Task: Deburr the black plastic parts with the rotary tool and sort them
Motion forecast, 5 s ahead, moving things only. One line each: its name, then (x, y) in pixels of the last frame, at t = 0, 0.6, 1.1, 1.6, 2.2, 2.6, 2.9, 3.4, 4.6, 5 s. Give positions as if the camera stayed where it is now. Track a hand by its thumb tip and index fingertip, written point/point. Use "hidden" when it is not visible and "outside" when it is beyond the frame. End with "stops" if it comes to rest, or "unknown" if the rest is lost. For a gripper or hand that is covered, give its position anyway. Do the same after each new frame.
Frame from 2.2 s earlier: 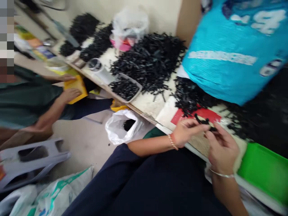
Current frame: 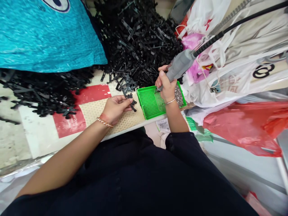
grey corded rotary tool: (176, 68) (176, 68) (187, 68) (164, 64) (163, 66) (162, 67) (159, 69) (150, 68) (181, 72) (180, 72)
right hand: (160, 70)/(158, 69) (159, 70)/(159, 70) (171, 65)/(168, 67) (140, 62)/(139, 66) (139, 64)/(138, 67) (138, 69)/(135, 68) (132, 70)/(133, 72) (128, 75)/(128, 74) (165, 71)/(163, 71) (163, 72)/(163, 72)

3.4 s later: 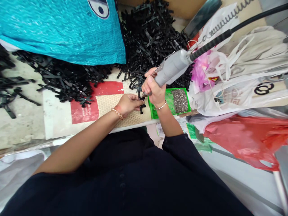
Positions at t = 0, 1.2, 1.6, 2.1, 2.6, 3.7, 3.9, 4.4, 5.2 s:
grey corded rotary tool: (167, 72) (191, 79) (190, 79) (209, 83) (181, 84) (181, 86) (179, 86) (177, 87) (183, 86)
right hand: (149, 75)/(146, 75) (177, 77)/(175, 77) (175, 78)/(174, 77) (190, 77)/(184, 75) (163, 81)/(157, 80) (163, 83)/(159, 82) (164, 84)/(158, 83) (158, 86)/(156, 84) (165, 86)/(160, 81)

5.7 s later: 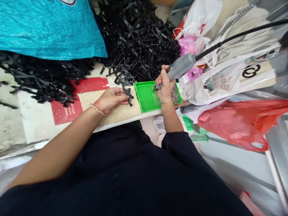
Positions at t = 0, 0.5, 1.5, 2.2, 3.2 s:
grey corded rotary tool: (177, 69) (177, 69) (156, 65) (156, 67) (155, 69)
right hand: (162, 67)/(162, 68) (162, 68)/(160, 68) (136, 60)/(135, 63) (134, 64)/(134, 65) (131, 68)/(132, 68)

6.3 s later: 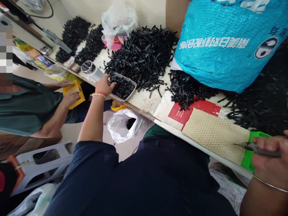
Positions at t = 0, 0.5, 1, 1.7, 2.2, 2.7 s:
grey corded rotary tool: hidden (272, 151) (271, 148) (265, 142) (264, 142) (263, 143)
left hand: (115, 84)/(110, 76) (116, 80)/(111, 77) (112, 77)/(111, 77) (117, 77)/(117, 75) (114, 78)/(114, 76) (114, 82)/(114, 80)

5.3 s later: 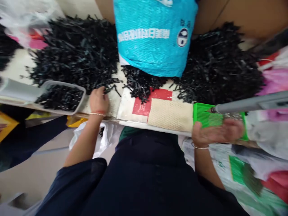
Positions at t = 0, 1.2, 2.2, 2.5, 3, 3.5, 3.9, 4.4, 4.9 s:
black plastic crossed link: hidden (136, 112) (157, 115) (152, 114) (152, 109) (149, 106) (144, 110) (153, 118) (160, 123)
black plastic crossed link: hidden hidden hidden hidden hidden hidden hidden (153, 112) (162, 115)
left hand: (108, 96)/(106, 87) (137, 111)/(133, 109) (162, 120)/(151, 116) (157, 119)/(148, 116) (155, 112)/(151, 111) (147, 105)/(146, 109) (140, 107)/(144, 111) (150, 116)/(150, 118) (158, 120)/(156, 119)

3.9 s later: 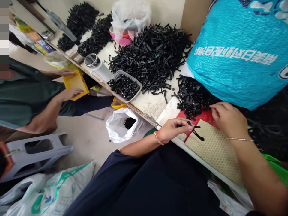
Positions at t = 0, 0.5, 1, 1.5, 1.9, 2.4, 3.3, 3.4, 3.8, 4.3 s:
black plastic crossed link: (196, 131) (206, 147) (213, 157) (210, 148) (209, 144) (213, 155) (213, 163) (213, 163) (211, 156) (212, 155)
black plastic crossed link: hidden (206, 138) (215, 148) (213, 149) (210, 142) (221, 143) (218, 149) (218, 149) (213, 144) (211, 140)
left hand: (196, 128)/(193, 131) (208, 144)/(199, 143) (214, 153)/(206, 148) (211, 147)/(202, 143) (215, 147)/(202, 141) (217, 156)/(205, 149) (219, 161)/(208, 156) (219, 161)/(208, 156) (218, 156)/(204, 149) (219, 155)/(204, 146)
right hand: (213, 110)/(209, 108) (210, 143)/(206, 139) (219, 150)/(231, 153) (216, 150)/(224, 149) (218, 146)/(213, 135) (224, 143)/(217, 136) (222, 147)/(214, 142) (223, 147)/(214, 141) (216, 151)/(212, 139) (213, 144)/(210, 136)

